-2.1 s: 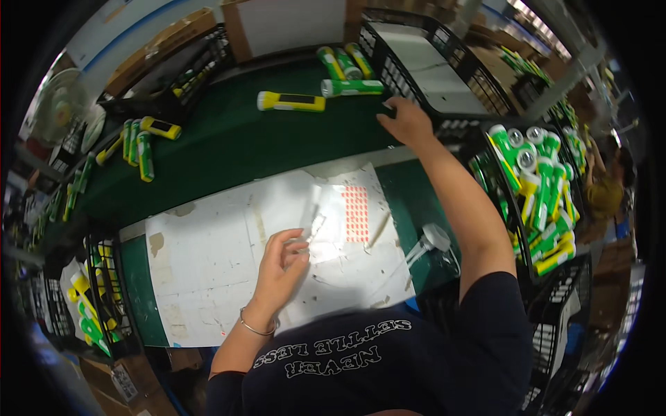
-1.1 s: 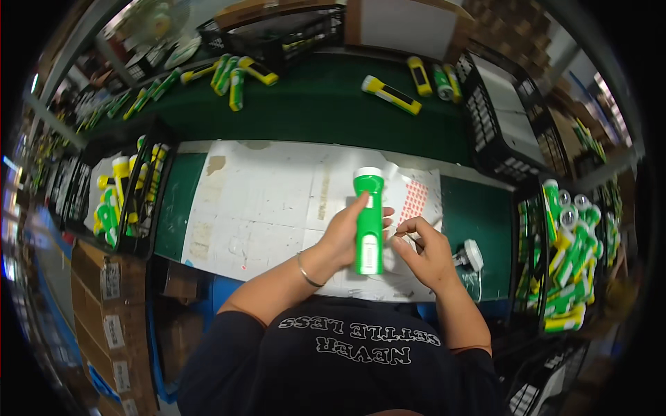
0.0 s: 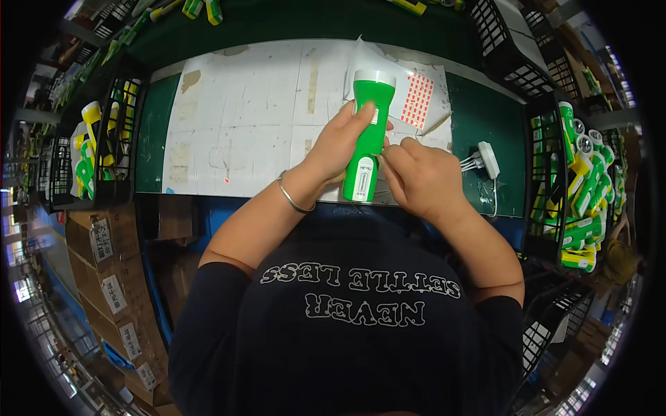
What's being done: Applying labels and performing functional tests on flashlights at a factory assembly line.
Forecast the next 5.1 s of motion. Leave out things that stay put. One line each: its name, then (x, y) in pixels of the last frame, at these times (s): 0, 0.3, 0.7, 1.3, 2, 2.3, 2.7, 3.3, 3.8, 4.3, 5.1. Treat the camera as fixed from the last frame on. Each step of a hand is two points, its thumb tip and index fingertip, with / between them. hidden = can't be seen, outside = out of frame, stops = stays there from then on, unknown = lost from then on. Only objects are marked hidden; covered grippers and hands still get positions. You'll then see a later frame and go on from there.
green and yellow flashlight: (367, 135) (342, 128) (350, 142) (351, 151) (336, 141) (360, 132) (364, 132) (315, 117) (342, 114) (256, 85) (106, 119)
green and yellow flashlight: (408, 4) (408, 4) (408, 4) (408, 4) (408, 4) (408, 4) (408, 4) (408, 4) (408, 4) (408, 4) (427, 13)
white charging cable: (464, 164) (464, 164) (464, 164) (464, 164) (401, 160) (407, 163) (408, 164) (464, 177) stops
left hand: (366, 101)/(384, 116) (322, 84)/(358, 99) (363, 124)/(365, 115) (301, 179)/(308, 155) (338, 175)/(337, 132) (357, 170)/(353, 124) (355, 164)/(351, 120) (304, 104)/(362, 115) (347, 145)/(333, 98) (266, 108)/(255, 74) (108, 133)/(97, 120)
right hand: (386, 165)/(391, 158) (362, 236)/(379, 230) (385, 137)/(410, 154) (408, 174)/(406, 119) (377, 138)/(376, 135) (388, 142)/(385, 142) (386, 140)/(385, 144) (385, 150)/(384, 146) unknown

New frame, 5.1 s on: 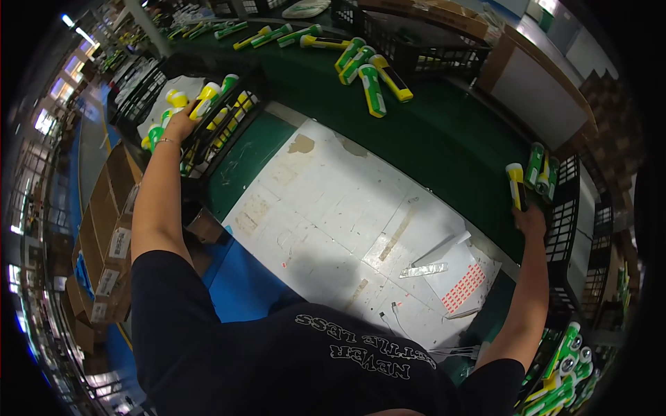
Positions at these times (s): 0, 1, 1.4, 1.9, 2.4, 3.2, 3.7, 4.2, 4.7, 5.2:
green and yellow flashlight: (517, 188) (428, 328) (411, 314) (418, 335) (410, 358) (408, 353) (416, 316) (411, 308) (398, 333) (403, 335)
left hand: (197, 121)/(194, 100) (435, 284)/(444, 297) (424, 278)/(427, 290) (426, 291)/(435, 299) (435, 294)/(447, 290) (438, 303)/(446, 298) (434, 293)/(435, 286) (422, 274)/(432, 276) (411, 319)/(417, 303) (349, 312)/(369, 293)
right hand: (511, 209)/(524, 206) (419, 326)/(407, 333) (418, 337)/(407, 330) (389, 338)/(385, 331) (368, 355)/(359, 350) (364, 344)/(357, 351) (418, 338)/(421, 336) (380, 347)/(396, 354) (455, 308)/(450, 312) (431, 350)/(451, 308)

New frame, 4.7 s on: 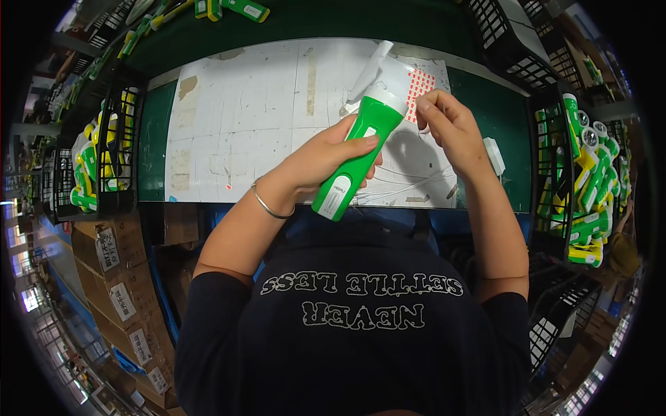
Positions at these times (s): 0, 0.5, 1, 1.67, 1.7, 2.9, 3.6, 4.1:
green and yellow flashlight: (360, 151) (362, 143) (349, 155) (357, 124) (361, 123) hidden (348, 119) (380, 169)
white charging cable: (416, 179) (416, 179) (416, 179) (416, 162) (418, 162) (418, 165) (428, 159) (495, 166)
left hand: (375, 140)/(377, 128) (309, 177)/(316, 146) (329, 187)/(332, 151) (355, 164)/(338, 130) (358, 164)/(341, 129) unknown
right hand: (418, 104)/(419, 116) (426, 165)/(414, 108) (391, 173)/(377, 119) (384, 132)/(383, 133) (384, 132)/(383, 132) (393, 134)/(398, 139) (409, 125)/(404, 125) (412, 106)/(406, 124)

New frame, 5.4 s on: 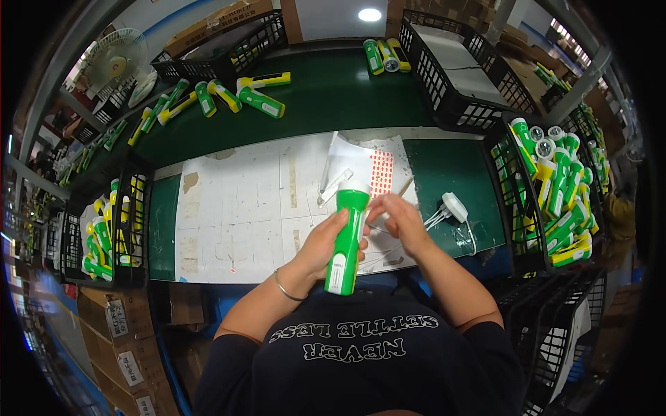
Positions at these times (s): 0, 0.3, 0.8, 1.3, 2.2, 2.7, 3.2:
green and yellow flashlight: (348, 237) (354, 259) (338, 240) (351, 235) (357, 234) (362, 232) (599, 188)
left hand: (344, 213)/(362, 222) (358, 239)/(371, 247) (330, 213)/(353, 217) (332, 183)/(358, 185) (357, 209)/(366, 200) (353, 206)/(369, 197) (331, 194)/(353, 181)
right hand: (383, 199)/(369, 211) (352, 209)/(357, 223) (367, 200)/(354, 218) (347, 285)/(341, 284) (353, 278)/(344, 278) (355, 279)/(349, 274) (582, 200)/(580, 214)

